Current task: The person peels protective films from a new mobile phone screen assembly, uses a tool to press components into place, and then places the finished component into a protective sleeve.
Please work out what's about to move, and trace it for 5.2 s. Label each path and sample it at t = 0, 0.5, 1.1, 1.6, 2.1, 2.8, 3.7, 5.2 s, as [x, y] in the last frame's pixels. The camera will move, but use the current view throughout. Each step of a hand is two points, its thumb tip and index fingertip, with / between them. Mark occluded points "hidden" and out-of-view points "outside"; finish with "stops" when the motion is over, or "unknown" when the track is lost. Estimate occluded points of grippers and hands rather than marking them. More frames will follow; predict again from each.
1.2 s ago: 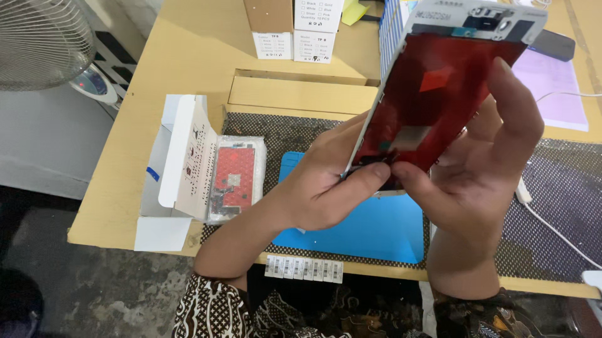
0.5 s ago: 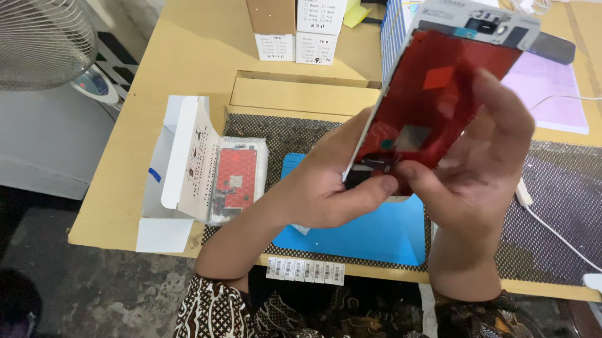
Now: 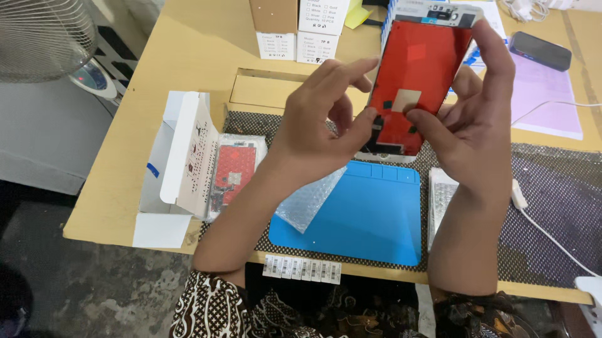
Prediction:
red-backed phone screen assembly: [417, 83] [409, 92] [417, 94] [425, 98] [422, 99] [411, 110] [400, 136] [402, 142]
left hand: [372, 116]/[377, 70] [371, 134]/[372, 62] [369, 136]/[389, 111] [372, 144]/[396, 115] [381, 175]/[397, 121] [371, 165]/[386, 126] [363, 173]/[392, 135] [380, 198]/[400, 131]
right hand: [411, 113]/[484, 33] [406, 130]/[481, 42] [386, 147]/[473, 48] [392, 150]/[488, 47] [391, 149]/[484, 50] [393, 153]/[450, 61] [392, 177]/[422, 108] [412, 168]/[435, 114]

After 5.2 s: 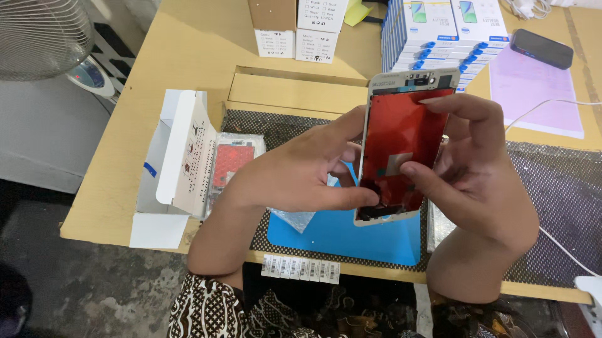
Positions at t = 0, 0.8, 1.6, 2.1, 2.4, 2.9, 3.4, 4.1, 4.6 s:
red-backed phone screen assembly: [402, 146] [399, 147] [395, 138] [406, 126] [434, 101] [417, 79] [415, 53] [411, 56] [416, 68]
left hand: [379, 203]/[399, 135] [370, 195]/[400, 134] [371, 176]/[393, 124] [374, 177]/[393, 108] [382, 183]/[400, 101] [373, 155]/[380, 77] [384, 157]/[379, 52] [373, 159]/[367, 59] [360, 162]/[365, 71]
right hand: [412, 172]/[435, 118] [389, 203]/[419, 120] [397, 180]/[415, 125] [413, 159]/[436, 115] [432, 136]/[467, 97] [409, 161]/[454, 69] [387, 154]/[470, 38] [388, 159]/[474, 41] [422, 157]/[478, 51]

